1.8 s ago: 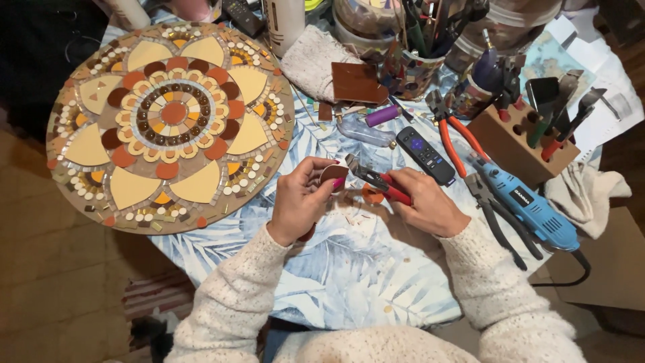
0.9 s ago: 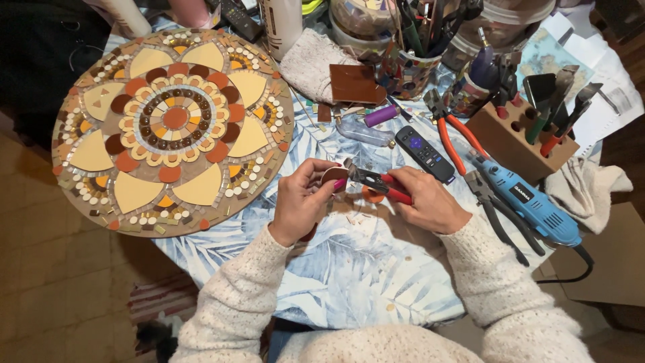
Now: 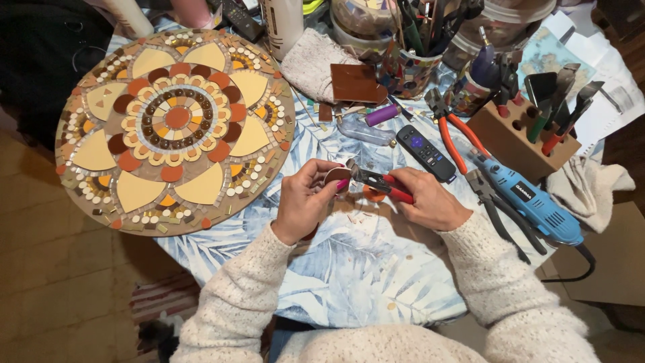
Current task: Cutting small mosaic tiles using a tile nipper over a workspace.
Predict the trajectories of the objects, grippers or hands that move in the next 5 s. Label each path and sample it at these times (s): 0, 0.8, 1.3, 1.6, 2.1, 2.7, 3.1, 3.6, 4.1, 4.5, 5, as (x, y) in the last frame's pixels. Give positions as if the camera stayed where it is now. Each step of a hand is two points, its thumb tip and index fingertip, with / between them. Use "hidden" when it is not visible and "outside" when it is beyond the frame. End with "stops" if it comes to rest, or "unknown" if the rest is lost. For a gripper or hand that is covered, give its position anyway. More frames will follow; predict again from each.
left hand: (338, 181)/(339, 168) (338, 184)/(340, 170) (339, 185)/(342, 172) (339, 186)/(342, 172) (338, 186)/(341, 171) (334, 184)/(334, 159) (330, 181)/(329, 159) (332, 181)/(331, 166) (331, 181)/(331, 169) (331, 179)/(332, 165) (328, 174)/(330, 158)
right hand: (391, 196)/(384, 176) (399, 197)/(391, 177) (400, 199)/(393, 180) (399, 199)/(393, 180) (403, 195)/(400, 182) (399, 193)/(393, 171) (409, 194)/(395, 170) (414, 194)/(392, 165) (408, 192)/(397, 172) (411, 190)/(396, 169) (392, 198)/(383, 173)

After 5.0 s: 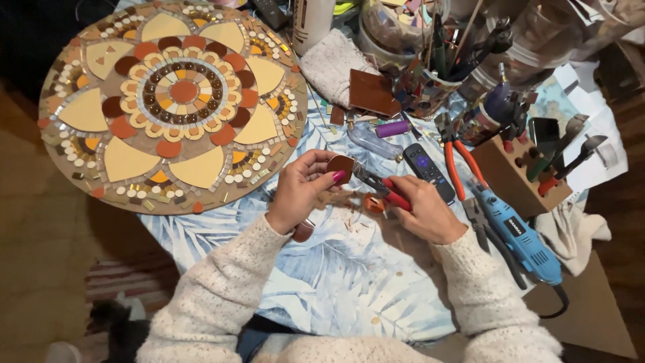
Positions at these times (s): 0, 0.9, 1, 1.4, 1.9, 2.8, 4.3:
left hand: (334, 174)/(337, 158) (337, 177)/(340, 162) (336, 176)/(340, 162) (337, 175)/(339, 159) (338, 179)/(343, 158) (339, 180)/(337, 171) (337, 182)/(342, 163)
right hand: (391, 207)/(386, 181) (395, 205)/(385, 184) (394, 205)/(385, 186) (395, 203)/(392, 184) (401, 207)/(391, 185) (401, 203)/(390, 186) (409, 207)/(395, 181)

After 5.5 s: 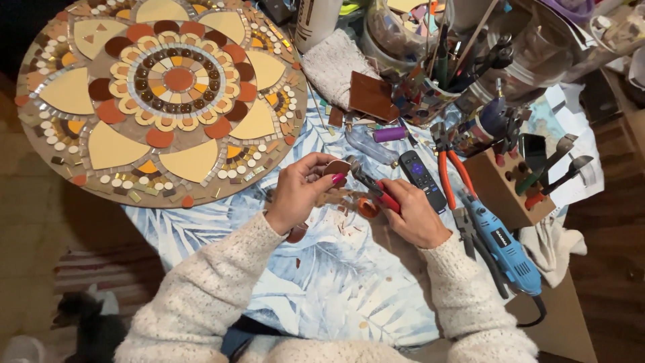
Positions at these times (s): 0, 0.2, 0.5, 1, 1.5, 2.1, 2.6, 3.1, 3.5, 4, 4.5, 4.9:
right hand: (384, 204)/(380, 181) (383, 204)/(380, 182) (380, 203)/(379, 183) (379, 207)/(375, 186) (381, 206)/(378, 183) (382, 213)/(377, 181) (383, 212)/(377, 182) (384, 212)/(377, 184) (382, 210)/(377, 184) (384, 205)/(377, 188) (386, 206)/(382, 181) (389, 216)/(380, 188)

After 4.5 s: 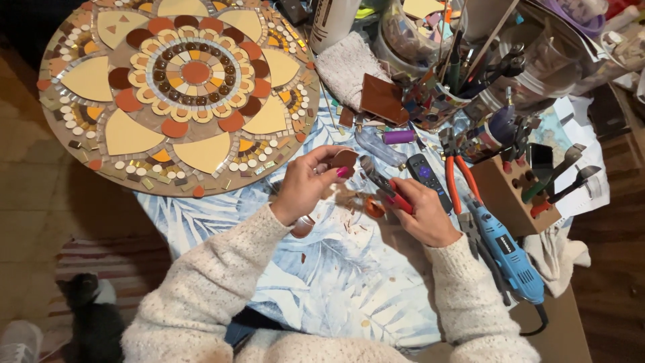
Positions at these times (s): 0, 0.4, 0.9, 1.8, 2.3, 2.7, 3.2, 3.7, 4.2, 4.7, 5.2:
red-handled tile nipper: (387, 187) (382, 199) (385, 199) (387, 197) stops
small brown tile piece: (344, 161) (350, 163) (353, 167) (354, 169) stops
left hand: (341, 171)/(348, 151) (341, 170)/(342, 156) (346, 174)/(348, 162) stops
right hand: (393, 205)/(390, 180) (395, 215)/(388, 188) (401, 211)/(388, 190) (407, 212)/(392, 187) (406, 209)/(395, 190) (413, 213)/(398, 188) (411, 213)/(396, 187) (413, 212)/(397, 187) (414, 213)/(398, 190) (411, 213)/(400, 191) (410, 208)/(406, 196)

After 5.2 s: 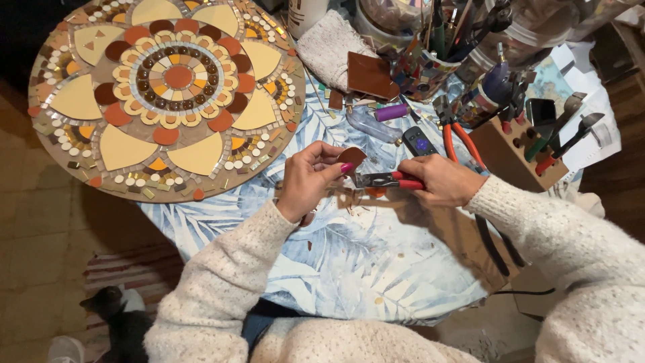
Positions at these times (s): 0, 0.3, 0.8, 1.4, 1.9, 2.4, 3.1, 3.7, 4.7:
red-handled tile nipper: (390, 180) (389, 179) (392, 167) (396, 174) (383, 156) (380, 154) (371, 142) (359, 147) (356, 147)
small brown tile piece: (352, 158) (350, 155) (340, 144) (323, 135) (325, 130) (316, 126) (312, 130) (317, 135) (316, 136)
left hand: (341, 166)/(343, 155) (339, 164)/(340, 151) (333, 151)/(331, 140) (317, 143)/(319, 123) (319, 138)/(321, 118) (311, 132)/(312, 115) (308, 134)/(307, 120) (315, 138)/(313, 128) (315, 141)/(312, 128)
right hand: (411, 188)/(406, 177) (414, 192)/(397, 168) (403, 185)/(395, 164) (392, 187)/(390, 160) (379, 177)/(378, 160) (371, 173)/(380, 160) (384, 159)/(377, 138) (367, 163)/(363, 145) (366, 163)/(362, 142)

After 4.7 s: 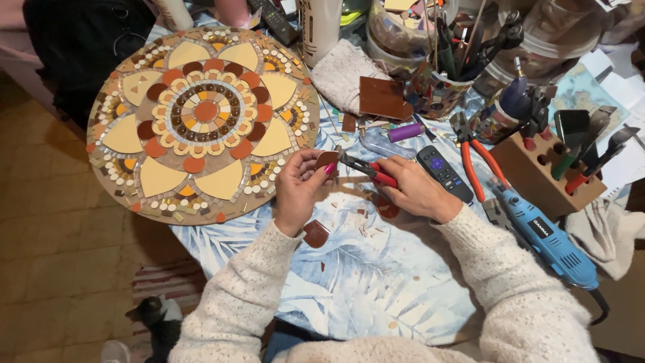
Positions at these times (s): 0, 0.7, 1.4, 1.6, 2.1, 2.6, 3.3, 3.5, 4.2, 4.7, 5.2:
right hand: (380, 186)/(376, 166) (380, 188)/(376, 168) (379, 187)/(377, 170) (383, 188)/(379, 170) (383, 189)/(375, 164) (381, 189)/(376, 163) (382, 188)/(375, 168) (384, 188)/(377, 172) (383, 189)/(374, 164) (381, 187)/(376, 168) (396, 187)/(386, 163)

